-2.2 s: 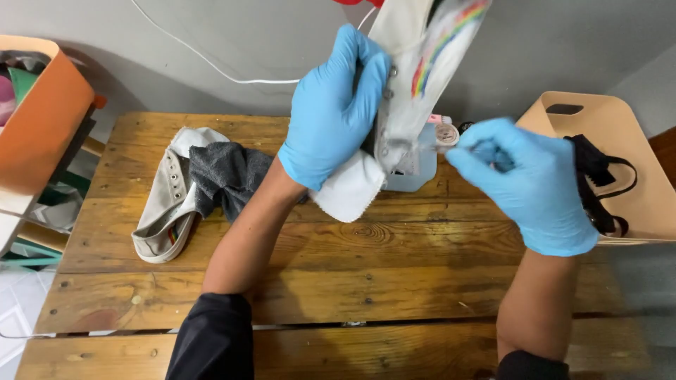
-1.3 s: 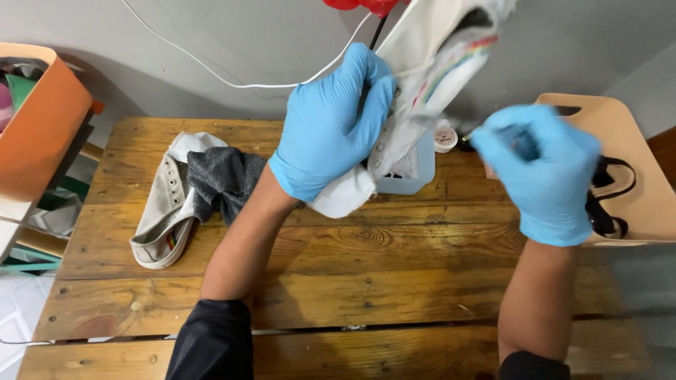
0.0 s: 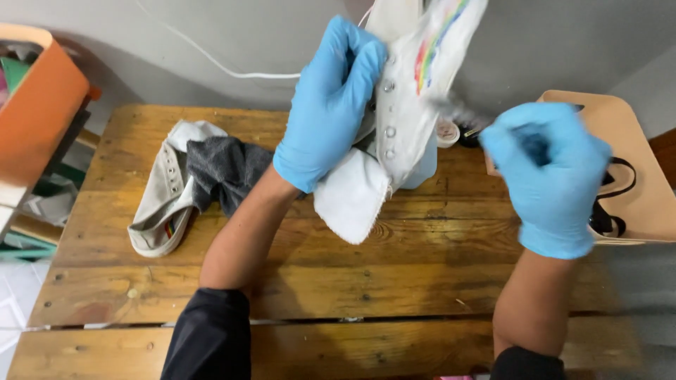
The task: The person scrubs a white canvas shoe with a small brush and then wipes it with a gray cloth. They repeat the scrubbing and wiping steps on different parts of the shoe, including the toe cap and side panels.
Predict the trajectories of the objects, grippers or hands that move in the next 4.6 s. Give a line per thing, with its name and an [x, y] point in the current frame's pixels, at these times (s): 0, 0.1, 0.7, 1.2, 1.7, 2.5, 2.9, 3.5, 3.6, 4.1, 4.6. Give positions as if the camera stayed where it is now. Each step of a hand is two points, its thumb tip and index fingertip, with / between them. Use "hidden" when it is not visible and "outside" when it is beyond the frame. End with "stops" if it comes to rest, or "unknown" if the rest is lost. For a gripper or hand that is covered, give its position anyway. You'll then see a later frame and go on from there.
white canvas shoe with rainbow stripe: [417, 79] [413, 80] [423, 71] [446, 88] [444, 90] [447, 86] [443, 84] [425, 77] [440, 75] [418, 63] [412, 72]
small clear-handled brush: [473, 119] [450, 160] [453, 128] [483, 118] [491, 120] [453, 139] [516, 100] [433, 140] [454, 122] [477, 127] [473, 139]
left hand: [374, 46]/[370, 68] [369, 44]/[365, 66] [380, 54]/[373, 63] [399, 86]/[394, 97] [398, 87]/[387, 95] [398, 87]/[390, 93] [397, 82]/[390, 90] [386, 65]/[383, 75] [400, 75]/[390, 84] [371, 49]/[369, 68] [368, 45]/[363, 71]
right hand: [493, 122]/[503, 126] [470, 159]/[479, 151] [482, 121]/[492, 132] [506, 119]/[516, 123] [518, 118]/[523, 124] [475, 128]/[486, 136] [538, 106]/[545, 110] [453, 140]/[473, 138] [481, 118]/[497, 128] [514, 129]/[521, 133] [496, 140]/[503, 145]

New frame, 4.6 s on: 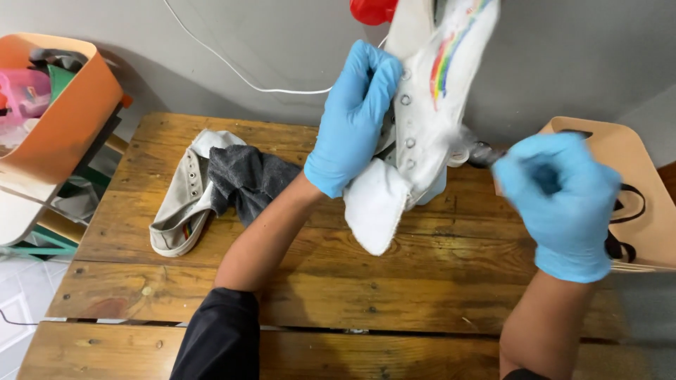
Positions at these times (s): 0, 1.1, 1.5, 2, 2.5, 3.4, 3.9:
white canvas shoe with rainbow stripe: [431, 90] [457, 121] [448, 123] [444, 103] [448, 99] [443, 116] [455, 101]
small clear-handled brush: [486, 153] [480, 184] [525, 131] [487, 144] [498, 112] [516, 127] [450, 159]
left hand: [392, 65]/[386, 87] [409, 92]/[411, 109] [417, 94]/[417, 115] [401, 85]/[398, 94] [406, 100]/[394, 104] [397, 104]/[392, 107] [413, 101]/[403, 104]
right hand: [508, 156]/[515, 160] [497, 177]/[514, 174] [538, 139]/[554, 143] [512, 145]/[520, 149] [528, 125]/[531, 134] [547, 133]/[555, 146] [463, 160]/[484, 164]

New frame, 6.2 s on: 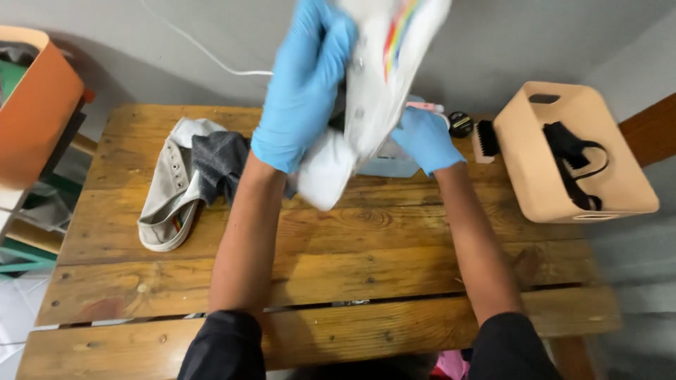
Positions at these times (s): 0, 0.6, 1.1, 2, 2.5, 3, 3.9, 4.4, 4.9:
white canvas shoe with rainbow stripe: [375, 69] [427, 67] [445, 86] [437, 70] [436, 71] [446, 71] [454, 81] [454, 76] [434, 64]
small clear-handled brush: hidden [480, 105] [460, 118] [426, 153] [489, 93] [459, 116] [461, 117] [443, 142] [467, 121]
left hand: [355, 29]/[350, 50] [397, 38]/[380, 57] [413, 72]/[398, 78] [404, 50]/[393, 60] [402, 52]/[390, 62] [413, 57]/[403, 66] [417, 66]/[406, 75] [419, 62]/[411, 73] [397, 43]/[393, 56]
right hand: [397, 122]/[398, 125] [497, 108]/[494, 99] [485, 120]/[481, 124] [463, 139]/[455, 144] [519, 101]/[512, 102] [477, 123]/[475, 121] [487, 118]/[481, 120] [473, 138]/[468, 135] [492, 124]/[489, 127]

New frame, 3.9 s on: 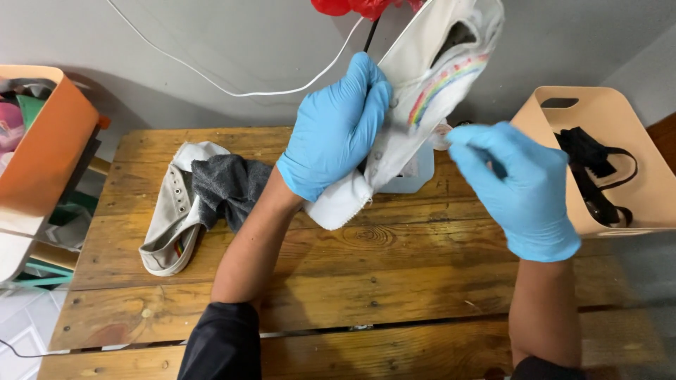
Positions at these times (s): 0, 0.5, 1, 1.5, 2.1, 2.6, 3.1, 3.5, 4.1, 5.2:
white canvas shoe with rainbow stripe: [423, 100] [422, 96] [398, 86] [392, 96] [397, 102] [434, 120] [427, 127] [423, 128] [392, 103] hidden
small clear-handled brush: [438, 135] [417, 162] [437, 140] [430, 182] [438, 160] [537, 109] [544, 114] [538, 118] [444, 148] [419, 183]
left hand: [382, 88]/[374, 97] [383, 84]/[378, 94] [356, 68]/[356, 80] [355, 58]/[359, 80] [372, 66]/[369, 89] [393, 92]/[391, 117] [394, 98]/[393, 123] [380, 98]/[378, 120] [363, 71]/[365, 96] unknown
right hand: [466, 135]/[459, 138] [454, 155]/[448, 153] [472, 140]/[468, 144] [465, 166]/[464, 165] [466, 164]/[461, 168] [552, 123]/[544, 127] [562, 122]/[555, 120] [552, 126]/[542, 140] [463, 149]/[458, 147] [434, 191]/[433, 186]

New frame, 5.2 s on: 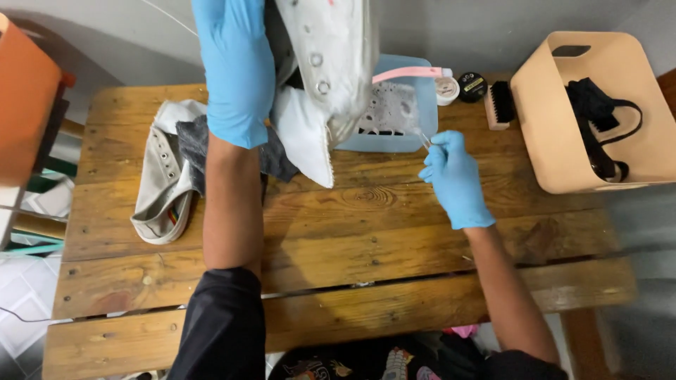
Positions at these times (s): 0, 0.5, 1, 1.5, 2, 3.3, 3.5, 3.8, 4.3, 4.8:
white canvas shoe with rainbow stripe: hidden hidden hidden [284, 43] [433, 138] [443, 102] [439, 77] [450, 142] [431, 133] [423, 123]
small clear-handled brush: [425, 139] [403, 151] [411, 222] stops
dark gray cloth: [217, 151] [217, 151] [217, 206] [370, 144] [522, 92] [536, 143] [496, 161] [635, 136] [493, 190] [495, 155]
right hand: [436, 147]/[435, 142] [410, 163]/[420, 158] [223, 142]/[228, 125] [383, 155]/[392, 126] [507, 80]/[550, 42] [545, 130]/[632, 72] [467, 122]/[531, 109] [674, 101]/outside [461, 128]/[495, 90] [448, 139]/[527, 114]

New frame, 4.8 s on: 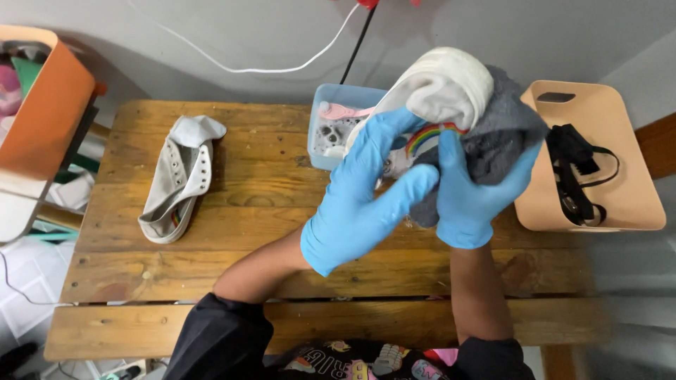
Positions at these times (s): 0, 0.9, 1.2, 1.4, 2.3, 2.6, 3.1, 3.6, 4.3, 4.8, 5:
white canvas shoe with rainbow stripe: [428, 111] [416, 98] [362, 113] [386, 102] [371, 89] [363, 76] [417, 142] [456, 152] [430, 118] [380, 90] [324, 86]
dark gray cloth: [491, 137] [464, 174] [532, 148] [582, 127] [505, 171] [429, 213] [472, 172] [476, 208] [501, 138] [389, 214] [399, 239]
left hand: [428, 174]/[420, 112] [457, 193]/[453, 170] [427, 202]/[448, 190] [432, 195]/[444, 181] [417, 163]/[410, 151] [393, 162]/[399, 161] [383, 134]/[398, 128] [400, 185]/[405, 164] [405, 120]/[394, 143] [351, 93]/[360, 102] [296, 66]/[312, 41]
right hand: [452, 132]/[527, 111] [479, 162]/[508, 160] [566, 112]/[571, 106] [592, 128]/[675, 127] [540, 148]/[529, 149] [435, 194]/[435, 177] [433, 168]/[490, 99] [486, 159]/[501, 101] [505, 119]/[564, 73] [385, 222]/[369, 188] [399, 252]/[378, 210]

